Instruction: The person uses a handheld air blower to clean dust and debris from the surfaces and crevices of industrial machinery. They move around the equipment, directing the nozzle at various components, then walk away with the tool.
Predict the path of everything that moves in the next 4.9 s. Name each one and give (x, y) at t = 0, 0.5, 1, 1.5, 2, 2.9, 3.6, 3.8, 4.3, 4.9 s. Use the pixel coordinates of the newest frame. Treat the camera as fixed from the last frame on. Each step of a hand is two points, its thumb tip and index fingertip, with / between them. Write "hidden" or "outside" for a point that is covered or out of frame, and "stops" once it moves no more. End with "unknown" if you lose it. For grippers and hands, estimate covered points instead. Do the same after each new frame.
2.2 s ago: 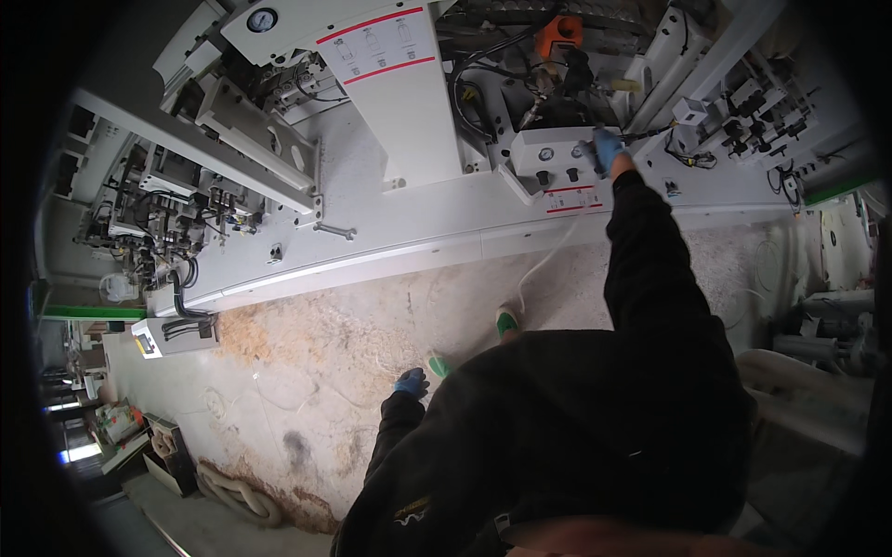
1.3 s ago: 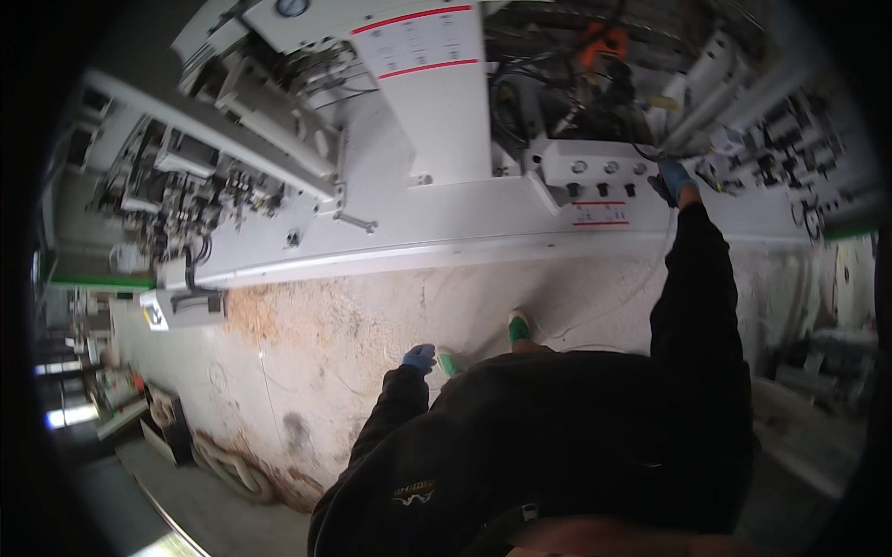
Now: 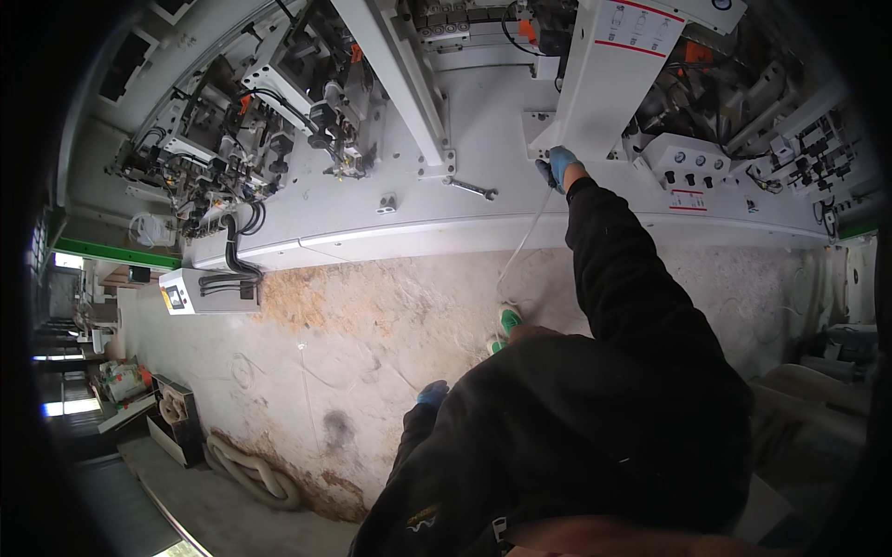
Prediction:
air blow gun with orange trigger and hose: (548, 167) (491, 113) (502, 103) (449, 133) (415, 209) (446, 214) (442, 272) (493, 283) (360, 277) (265, 256)
left hand: (442, 379)/(445, 377) (416, 350)/(418, 350) (354, 369)/(358, 367) (360, 363)/(365, 362) (362, 376)/(366, 374) (332, 370)/(336, 367) (293, 352)/(299, 352) (291, 338)/(297, 337) (303, 363)/(309, 363) (247, 381)/(253, 382)
right hand: (552, 149)/(545, 155) (482, 96)/(482, 111) (504, 81)/(490, 90) (435, 124)/(440, 139) (411, 190)/(405, 207) (441, 205)/(443, 218) (442, 256)/(433, 273) (477, 271)/(486, 283) (350, 286)/(363, 280) (258, 249)/(265, 266)

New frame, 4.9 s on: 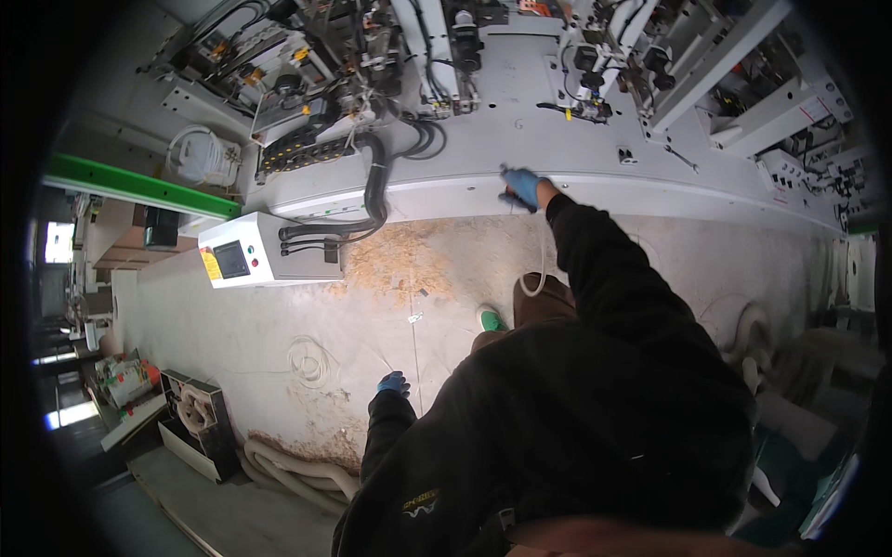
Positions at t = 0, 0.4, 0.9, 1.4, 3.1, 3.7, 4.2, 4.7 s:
air blow gun with orange trigger and hose: (511, 182) (437, 180) (459, 201) (374, 203) (269, 155) (214, 194) (161, 170) (215, 158)
left hand: (399, 369)/(401, 369) (405, 354)/(409, 353) (366, 321)/(371, 322) (326, 351)/(330, 350) (248, 319)/(255, 316) (258, 321)/(263, 321) (267, 302)/(272, 302) (263, 329)/(269, 330)
right hand: (498, 171)/(506, 195) (432, 163)/(429, 185) (443, 195)/(448, 205) (371, 183)/(366, 201) (253, 155)/(260, 154) (211, 184)/(213, 195) (158, 164)/(158, 176) (210, 150)/(214, 156)

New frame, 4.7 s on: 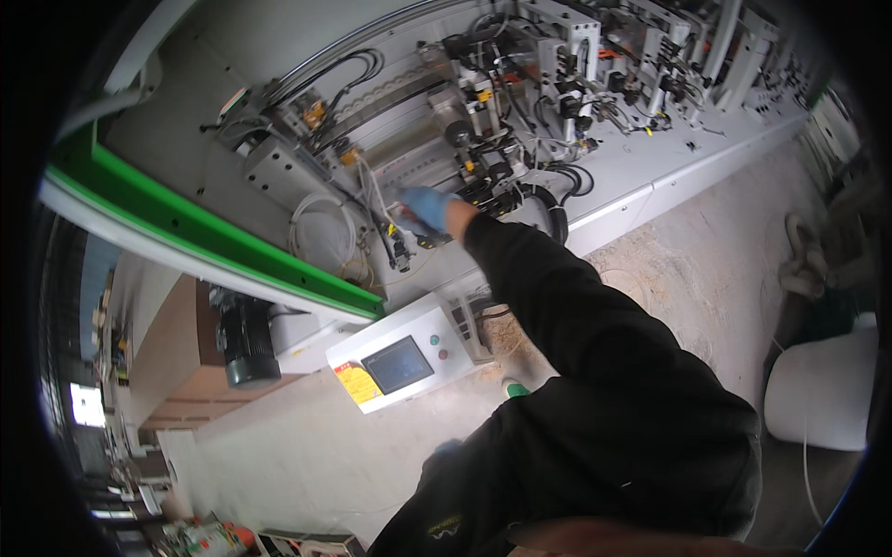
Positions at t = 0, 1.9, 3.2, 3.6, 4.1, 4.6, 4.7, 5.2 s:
air blow gun with orange trigger and hose: (408, 210) (658, 301) (576, 411) (417, 367) (499, 335) (512, 336) (518, 338) (551, 334)
left hand: (463, 432)/(466, 432) (606, 335)/(610, 334) (536, 494)/(538, 499) (439, 460)/(452, 463) (426, 425)/(445, 422) (464, 423)/(479, 422) (476, 420)/(490, 420) (502, 400)/(515, 395)
right hand: (400, 199)/(405, 208) (663, 284)/(653, 291) (592, 394)/(566, 397) (419, 345)/(411, 357) (507, 309)/(493, 316) (520, 310)/(504, 316) (530, 310)/(511, 316) (561, 312)/(546, 319)

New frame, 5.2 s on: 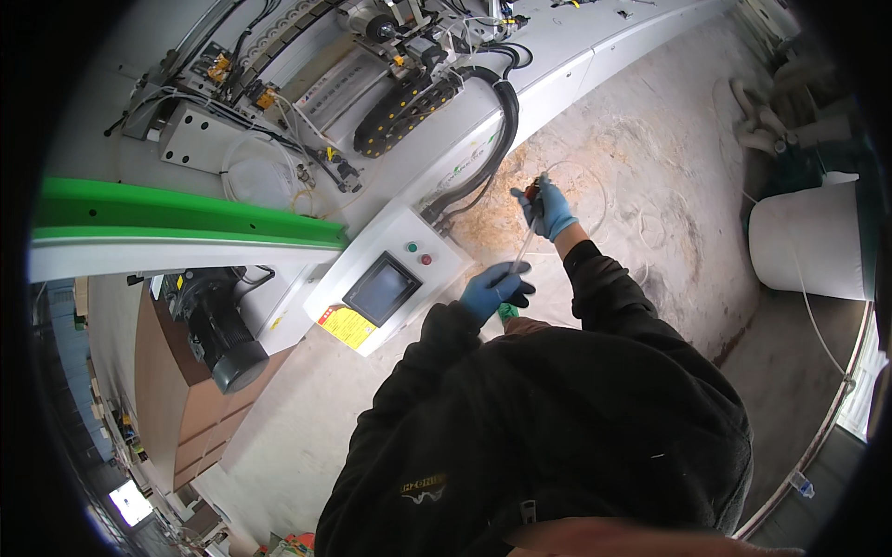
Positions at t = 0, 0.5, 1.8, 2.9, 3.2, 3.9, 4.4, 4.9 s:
air blow gun with orange trigger and hose: (537, 201) (478, 214) (488, 190) (504, 179) (502, 177) (503, 182) (510, 166) (537, 123)
left hand: (515, 276)/(526, 268) (467, 245)/(480, 251) (486, 207)/(495, 214) (501, 193)/(507, 201) (500, 191)/(506, 200) (503, 198)/(508, 207) (507, 182)/(514, 190) (535, 151)/(539, 156)
right hand: (541, 175)/(526, 186) (506, 168)/(503, 175) (514, 155)/(512, 159) (590, 131)/(599, 136) (503, 66)/(501, 60) (503, 59)/(505, 60) (692, 215)/(694, 226) (550, 132)/(537, 154)

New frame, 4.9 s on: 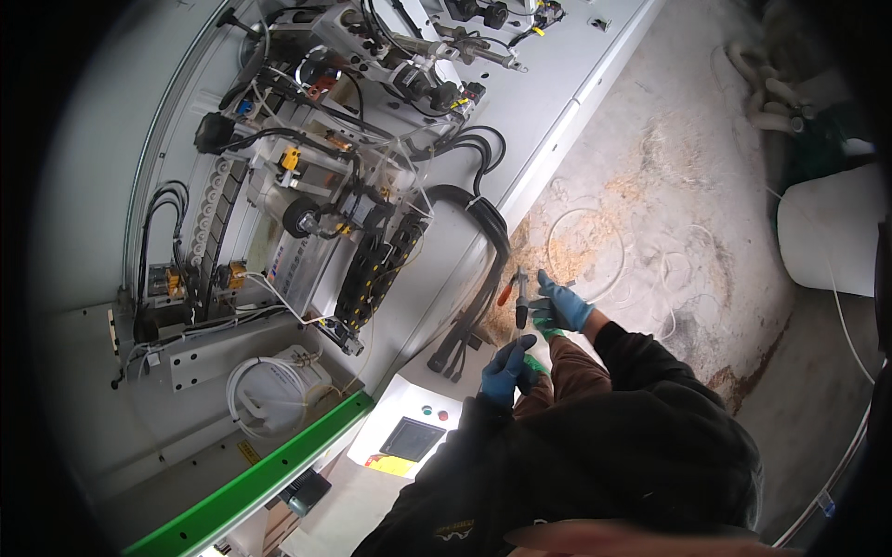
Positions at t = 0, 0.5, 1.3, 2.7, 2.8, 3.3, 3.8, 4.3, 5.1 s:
air blow gun with orange trigger and hose: (521, 298) (499, 238) (425, 156) (574, 227) (569, 242) (442, 491) (420, 542) (374, 548) (363, 513)
left hand: (522, 352)/(530, 343) (528, 318)/(537, 303) (490, 296)/(488, 281) (498, 311)/(496, 297) (493, 330)/(490, 315) (489, 508)/(483, 498) (474, 552)/(470, 543) outside/(466, 554) (374, 554)/(376, 550)
right hand: (543, 272)/(533, 293) (505, 206)/(481, 232) (403, 144)/(400, 165) (560, 197)/(563, 212) (542, 230)/(548, 243) (421, 490)/(443, 495) (408, 541)/(425, 546) (363, 544)/(375, 553) (356, 505)/(358, 512)

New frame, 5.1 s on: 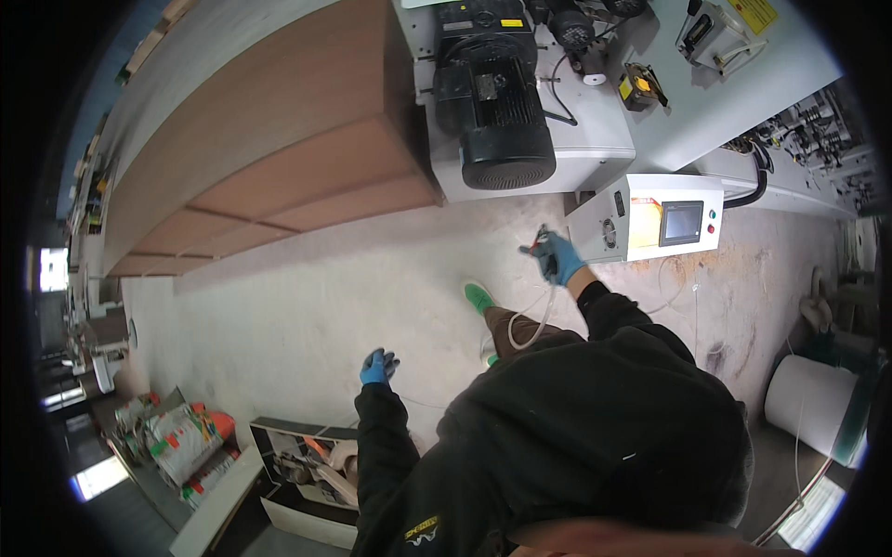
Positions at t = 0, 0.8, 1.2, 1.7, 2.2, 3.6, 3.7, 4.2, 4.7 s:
air blow gun with orange trigger and hose: (545, 249) (582, 144) (614, 160) (587, 91) (541, 51) (252, 108) (250, 100) (437, 66) (425, 89)
left hand: (379, 352)/(381, 349) (363, 287)/(365, 286) (354, 285)/(359, 286) (429, 236)/(431, 240) (403, 255)/(404, 258) (358, 294)/(360, 297) (355, 302)/(358, 305) (354, 286)/(358, 289) (365, 258)/(368, 260)
right hand: (550, 231)/(542, 242) (570, 134)/(579, 147) (601, 151)/(608, 159) (583, 80)/(584, 96) (539, 35)/(534, 46) (242, 107)/(251, 114) (243, 91)/(245, 102) (436, 52)/(427, 60) (425, 76)/(424, 88)

